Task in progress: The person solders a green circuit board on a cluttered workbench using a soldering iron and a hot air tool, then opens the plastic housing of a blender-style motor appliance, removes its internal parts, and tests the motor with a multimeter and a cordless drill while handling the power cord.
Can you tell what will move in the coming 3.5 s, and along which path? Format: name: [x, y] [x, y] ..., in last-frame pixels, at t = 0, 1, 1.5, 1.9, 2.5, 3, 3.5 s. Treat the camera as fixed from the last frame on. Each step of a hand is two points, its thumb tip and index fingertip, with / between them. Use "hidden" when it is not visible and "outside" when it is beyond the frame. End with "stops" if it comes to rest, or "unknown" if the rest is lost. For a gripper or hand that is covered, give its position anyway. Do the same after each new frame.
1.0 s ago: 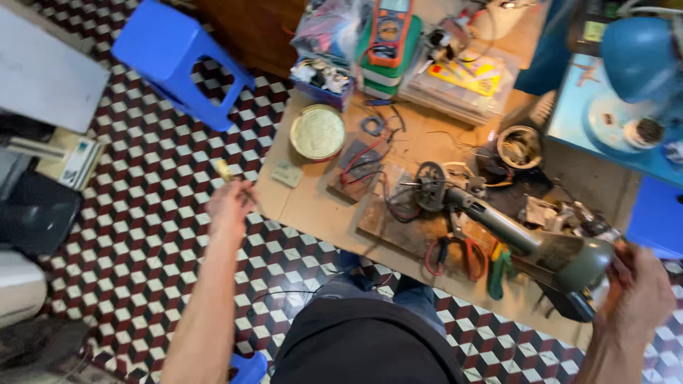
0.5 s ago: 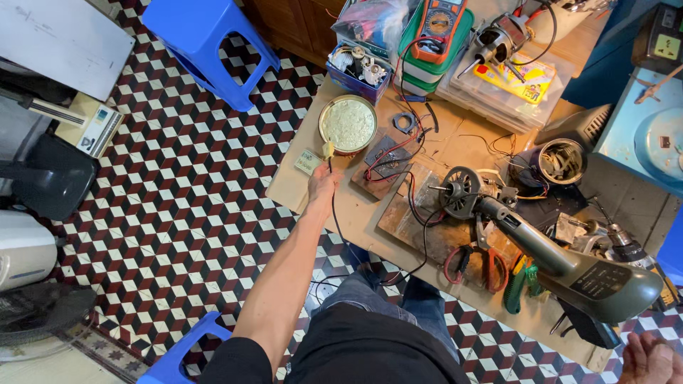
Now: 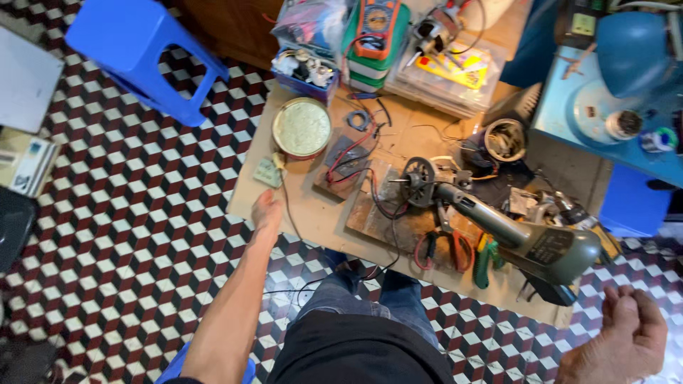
grey-green appliance with exposed motor: [507, 229] [498, 234] [473, 245] [473, 245] [473, 245] [472, 243] [480, 239]
yellow and black cordless drill: [592, 233] [592, 233] [570, 256] [563, 260] [558, 262] [560, 258] [564, 257]
left hand: [280, 192]/[271, 182] [423, 161]/[424, 161] [391, 182]/[384, 176] [381, 206]/[373, 200] [379, 184]/[370, 179] [375, 195]/[370, 196] [375, 188]/[373, 207]
right hand: [625, 305]/[634, 294] [604, 257]/[586, 242] [580, 266]/[585, 277] [544, 261]/[544, 263] [550, 262]/[542, 263] [550, 259]/[542, 260] [553, 257]/[542, 259]

